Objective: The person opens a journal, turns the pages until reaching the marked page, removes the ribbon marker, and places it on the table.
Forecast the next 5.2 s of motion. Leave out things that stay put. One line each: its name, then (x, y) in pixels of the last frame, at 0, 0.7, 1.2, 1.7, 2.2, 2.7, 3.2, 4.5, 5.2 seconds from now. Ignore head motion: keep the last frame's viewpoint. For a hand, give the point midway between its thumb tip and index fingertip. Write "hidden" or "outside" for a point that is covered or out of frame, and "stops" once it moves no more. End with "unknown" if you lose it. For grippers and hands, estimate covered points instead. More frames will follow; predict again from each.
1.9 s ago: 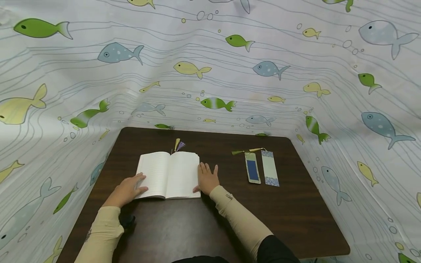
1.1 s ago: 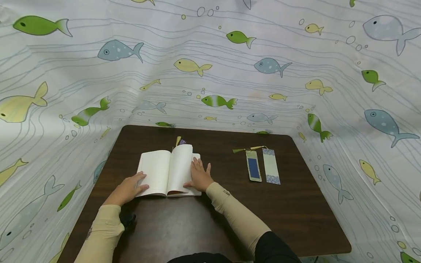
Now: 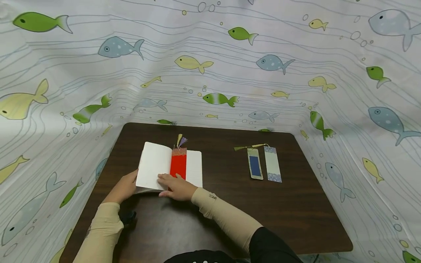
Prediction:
red bookmark with purple tassel: (178, 166) (178, 170) (176, 170) (219, 165) (232, 166) stops
right hand: (153, 189) (180, 168) (176, 167) (216, 165) (230, 166) (202, 169) (189, 182) (158, 191) (188, 182)

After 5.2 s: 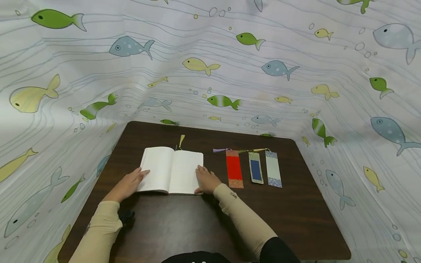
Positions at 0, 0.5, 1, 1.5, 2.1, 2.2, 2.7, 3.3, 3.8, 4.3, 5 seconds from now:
left hand: (142, 173) (142, 174) (142, 172) (138, 164) (143, 175) (144, 175) (143, 174) (142, 172) (140, 164) (143, 174) (142, 175)
right hand: (189, 183) (193, 176) (172, 176) (159, 189) (186, 183) (190, 183) (190, 182) (183, 170) (158, 188) (174, 185) (192, 182)

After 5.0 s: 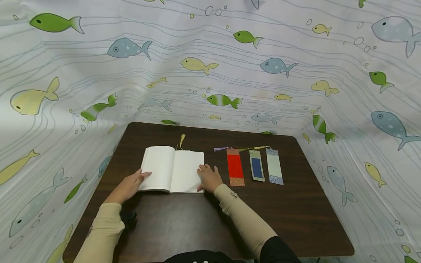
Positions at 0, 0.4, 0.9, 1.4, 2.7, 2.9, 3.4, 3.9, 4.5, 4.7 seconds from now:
left hand: (143, 175) (143, 175) (142, 174) (141, 166) (144, 174) stops
right hand: (192, 181) (195, 173) (179, 166) (161, 190) (192, 181) (191, 180) (194, 171) (173, 168) (158, 191) (163, 189)

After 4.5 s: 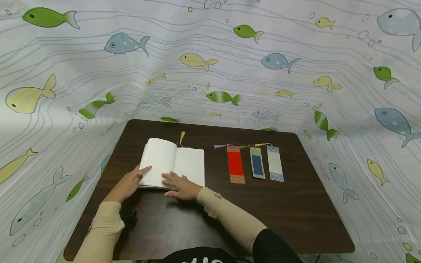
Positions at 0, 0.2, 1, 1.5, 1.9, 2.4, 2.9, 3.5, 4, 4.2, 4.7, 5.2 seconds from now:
right hand: (158, 189) (162, 186) (193, 179) (196, 172) (182, 166) (164, 182) (166, 187) (195, 178) (195, 174) (196, 168) (169, 172) (160, 188)

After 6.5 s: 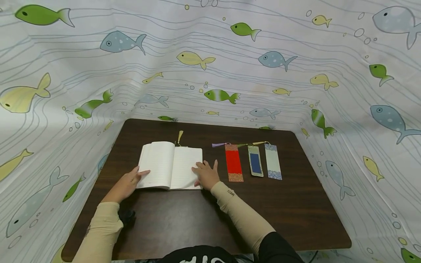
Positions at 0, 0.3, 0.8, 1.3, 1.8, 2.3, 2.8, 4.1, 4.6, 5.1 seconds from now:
right hand: (188, 177) (193, 170) (178, 165) (160, 183) (163, 184) (191, 177) (190, 177) (179, 162) (158, 187) (167, 183)

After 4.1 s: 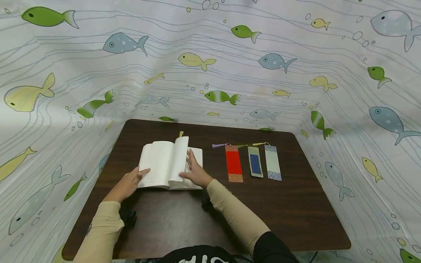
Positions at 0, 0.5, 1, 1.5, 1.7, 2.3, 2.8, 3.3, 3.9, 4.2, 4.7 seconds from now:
right hand: (180, 161) (159, 186) (167, 182) (188, 178) (189, 178) (189, 176) (193, 170) (184, 160) (157, 184) (163, 181) (189, 176)

